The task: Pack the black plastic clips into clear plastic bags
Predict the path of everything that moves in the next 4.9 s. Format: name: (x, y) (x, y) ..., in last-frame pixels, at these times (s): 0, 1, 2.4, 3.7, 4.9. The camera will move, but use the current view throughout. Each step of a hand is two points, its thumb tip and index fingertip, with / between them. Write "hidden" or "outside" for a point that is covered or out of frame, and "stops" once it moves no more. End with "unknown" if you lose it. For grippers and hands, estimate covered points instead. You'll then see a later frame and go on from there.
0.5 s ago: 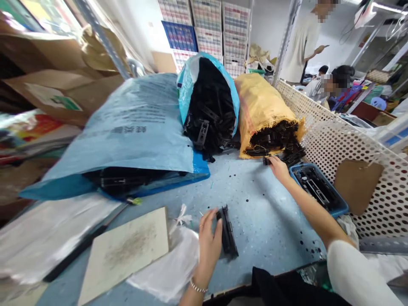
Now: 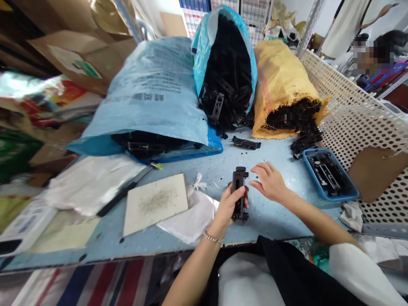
black plastic clip: (247, 202) (267, 202) stops
black plastic clip: (239, 194) (222, 202) hidden (253, 209) (253, 209)
black plastic clip: (246, 144) (247, 144) (232, 204) (251, 205) (251, 205)
black plastic clip: hidden hidden hidden (295, 149) (239, 203)
left hand: (244, 188)/(243, 186) (219, 193)/(213, 185) (233, 191)/(236, 189) (224, 202)/(219, 192) (244, 207)/(232, 177)
right hand: (250, 183)/(250, 175) (241, 157)/(239, 155) (238, 231)/(244, 222) (286, 149)/(283, 148) (249, 192)/(251, 190)

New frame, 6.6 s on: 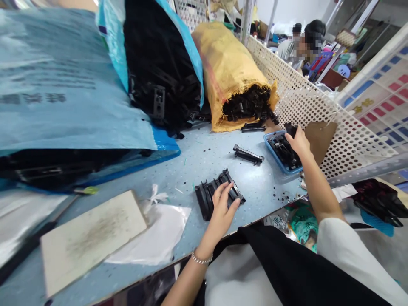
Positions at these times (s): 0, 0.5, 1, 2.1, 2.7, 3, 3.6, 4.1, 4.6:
black plastic clip: (248, 155) (242, 153) (213, 197) (201, 209) (206, 196) stops
black plastic clip: (253, 128) (253, 128) (253, 128) (250, 127) (209, 186) (202, 198) (178, 215) (195, 220) (191, 216)
left hand: (237, 198)/(234, 184) (225, 193)/(222, 182) (217, 185)/(219, 188) (197, 198)/(190, 191) (216, 184)/(211, 166) (204, 191)/(204, 175) (187, 205)/(177, 193) (193, 213)/(196, 206) (168, 233)/(173, 234)
right hand: (286, 135)/(296, 127) (242, 158)/(244, 158) (220, 181)/(222, 177) (248, 129)/(244, 119) (218, 180)/(214, 170) (209, 181)/(217, 177) (213, 221)/(215, 217) (229, 217)/(222, 199) (208, 228)/(206, 223)

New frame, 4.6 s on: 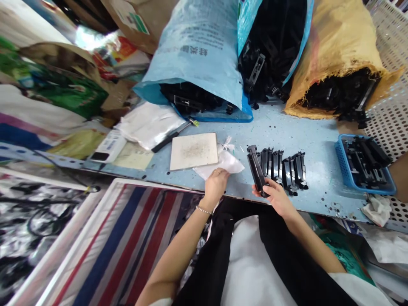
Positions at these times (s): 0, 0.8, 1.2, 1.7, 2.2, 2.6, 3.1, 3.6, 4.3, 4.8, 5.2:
black plastic clip: (266, 162) (266, 162) (266, 162) (266, 162) (266, 162) (251, 167) (254, 160) (245, 166) (238, 187) (235, 179) (192, 194)
black plastic clip: (257, 170) (240, 149) (238, 177) (231, 170) (182, 225) hidden hidden hidden hidden hidden hidden
clear plastic bag: (223, 166) (223, 171) (223, 172) (230, 168) (183, 220) hidden hidden hidden hidden hidden hidden
clear plastic bag: hidden hidden hidden hidden hidden (221, 175) (227, 173) (225, 172) (226, 171) (229, 169) (195, 190)
left hand: (228, 175)/(230, 178) (219, 173)/(217, 173) (211, 172)/(219, 160) (229, 198)/(243, 186) (193, 239)/(205, 227) (207, 210)/(210, 212) (222, 176)/(220, 181) (210, 178)/(220, 173) (217, 185)/(232, 169) (218, 203)/(225, 188) (198, 232)/(210, 215)
right hand: (262, 187)/(259, 183) (241, 160)/(238, 161) (249, 183)/(236, 189) (242, 178)/(239, 181) (257, 173)/(247, 169) (260, 156)/(253, 156) (257, 172)/(252, 173) (247, 177)/(243, 179) (238, 192)/(234, 196) (237, 188)/(231, 193) (240, 198)/(231, 189)

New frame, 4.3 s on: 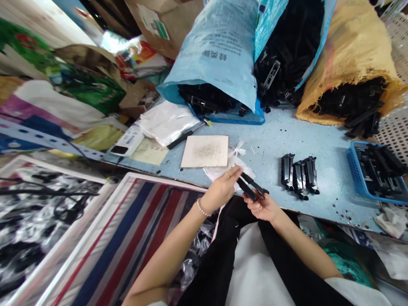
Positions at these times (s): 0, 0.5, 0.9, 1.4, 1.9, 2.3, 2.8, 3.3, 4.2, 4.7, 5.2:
black plastic clip: (288, 171) (288, 171) (288, 171) (268, 176) (273, 167) (252, 160) (247, 190) (259, 174) (244, 168) hidden hidden
black plastic clip: (251, 186) (252, 182) (214, 192) hidden hidden hidden hidden hidden hidden hidden hidden
clear plastic bag: (238, 171) (241, 169) (209, 187) hidden hidden hidden hidden hidden hidden hidden hidden
clear plastic bag: hidden hidden hidden (230, 175) (236, 167) (235, 169) (240, 168) (244, 164) (237, 163) hidden hidden
clear plastic bag: hidden hidden hidden hidden hidden hidden hidden hidden (271, 179) (261, 173) (263, 167)
left hand: (230, 184)/(246, 168) (232, 200)/(243, 185) (214, 228)/(226, 211) unknown
right hand: (250, 191)/(247, 195) (251, 187)/(245, 192) (254, 197)/(245, 188) (279, 173)/(276, 172) (275, 177)/(272, 178) (248, 170)/(248, 173) (253, 197)/(247, 201) (258, 183)/(253, 185) (256, 177)/(254, 189) (257, 173)/(250, 168) (284, 160)/(281, 157)

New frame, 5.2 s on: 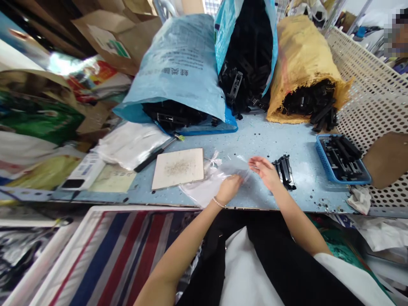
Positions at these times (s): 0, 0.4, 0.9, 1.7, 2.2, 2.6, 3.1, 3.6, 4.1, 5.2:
black plastic clip: (288, 172) (288, 172) (288, 172) (288, 172) (288, 172) (288, 172) (287, 174) (271, 178) (245, 171) (232, 184)
black plastic clip: (279, 173) (279, 173) (277, 177) (279, 186) (272, 171) (258, 171) hidden hidden hidden hidden
clear plastic bag: (239, 173) (244, 179) (244, 180) (270, 167) (270, 168) (259, 167) (193, 256) hidden hidden hidden
left hand: (247, 178)/(243, 184) (246, 174)/(243, 180) (240, 178)/(247, 176) (260, 176)/(264, 160) (264, 197)/(280, 183) (256, 193)/(264, 182) (192, 271)/(195, 270) (219, 193)/(221, 192) (220, 186)/(215, 191) (202, 183)/(210, 171)
right hand: (256, 163)/(254, 160) (245, 177)/(248, 182) (277, 173)/(268, 167) (283, 191)/(275, 200) (274, 179)/(274, 187) (269, 185)/(265, 176) (291, 163)/(281, 163) (277, 180)/(276, 182) (247, 180)/(243, 184) (236, 191)/(231, 199)

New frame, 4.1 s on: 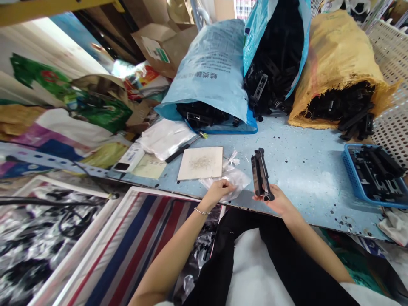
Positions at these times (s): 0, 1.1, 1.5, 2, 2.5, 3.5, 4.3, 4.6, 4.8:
black plastic clip: (262, 175) (244, 186) (235, 176) (219, 193) hidden hidden hidden hidden hidden
clear plastic bag: (234, 181) (227, 180) (234, 173) (220, 189) (202, 226) hidden hidden hidden hidden
turquoise sack of black clips: (275, 53) (275, 53) (275, 53) (275, 53) (275, 53) (275, 53) (273, 65) (271, 68) (275, 65)
left hand: (236, 186)/(231, 190) (220, 181)/(228, 171) (234, 199)/(247, 186) (220, 225)/(230, 210) (210, 211)/(214, 206) (225, 168)/(233, 157) (253, 61)/(246, 57) (243, 42)/(246, 50) (249, 45)/(249, 50)
right hand: (263, 185)/(259, 188) (251, 195)/(246, 201) (240, 185)/(240, 187) (246, 184)/(236, 183) (237, 186)/(229, 184) (268, 173)/(265, 173) (291, 101)/(293, 96) (303, 58)/(305, 56) (309, 55)/(309, 57)

